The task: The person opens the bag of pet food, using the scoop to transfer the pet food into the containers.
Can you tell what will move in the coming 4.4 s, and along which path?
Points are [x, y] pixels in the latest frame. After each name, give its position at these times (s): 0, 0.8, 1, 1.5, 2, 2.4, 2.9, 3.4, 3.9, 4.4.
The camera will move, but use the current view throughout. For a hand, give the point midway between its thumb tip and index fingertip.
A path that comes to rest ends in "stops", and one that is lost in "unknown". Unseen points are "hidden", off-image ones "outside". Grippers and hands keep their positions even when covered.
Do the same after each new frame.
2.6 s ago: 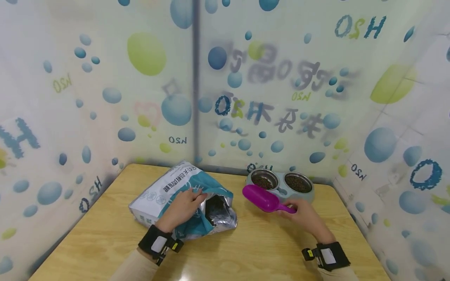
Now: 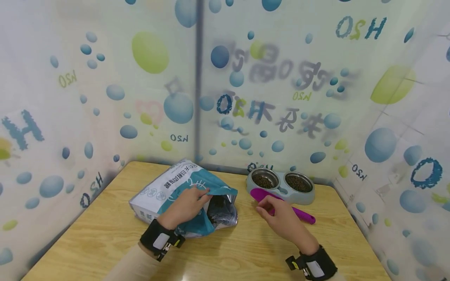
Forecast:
teal and white pet food bag: [184, 198] [189, 199] [193, 200] [195, 203] [199, 204] [203, 205] [208, 202] [212, 195] [213, 193] [216, 204]
left hand: [208, 194] [214, 189] [217, 189] [225, 195] [232, 218] [229, 231] [222, 210] [205, 186] [188, 170] [182, 161]
right hand: [254, 210] [231, 222] [232, 225] [231, 219] [233, 204] [238, 199] [242, 193] [254, 169] [256, 166] [260, 170]

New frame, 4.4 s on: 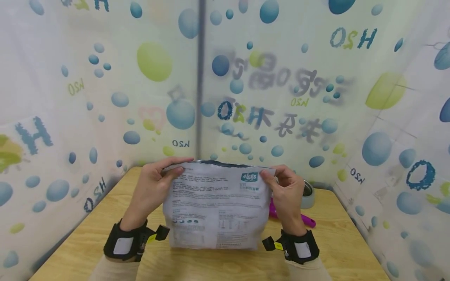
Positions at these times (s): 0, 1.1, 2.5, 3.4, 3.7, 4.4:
left hand: [185, 164] [182, 168] [192, 171] [204, 172] [205, 171] [220, 175]
right hand: [260, 172] [265, 171] [255, 174] [246, 176] [245, 176] [234, 174]

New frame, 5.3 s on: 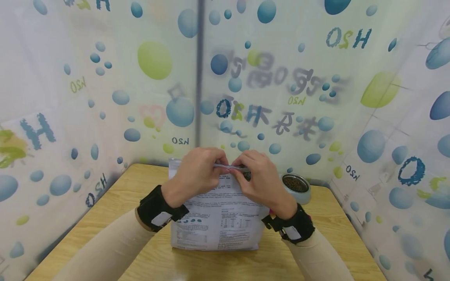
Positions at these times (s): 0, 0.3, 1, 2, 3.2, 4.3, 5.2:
teal and white pet food bag: [218, 208] [218, 208] [219, 208] [219, 207] [219, 207] [220, 191] [218, 188]
left hand: [221, 168] [223, 170] [229, 171] [222, 170] [206, 170] [200, 155] [188, 152]
right hand: [228, 170] [228, 171] [234, 169] [242, 172] [240, 171] [253, 160] [262, 164]

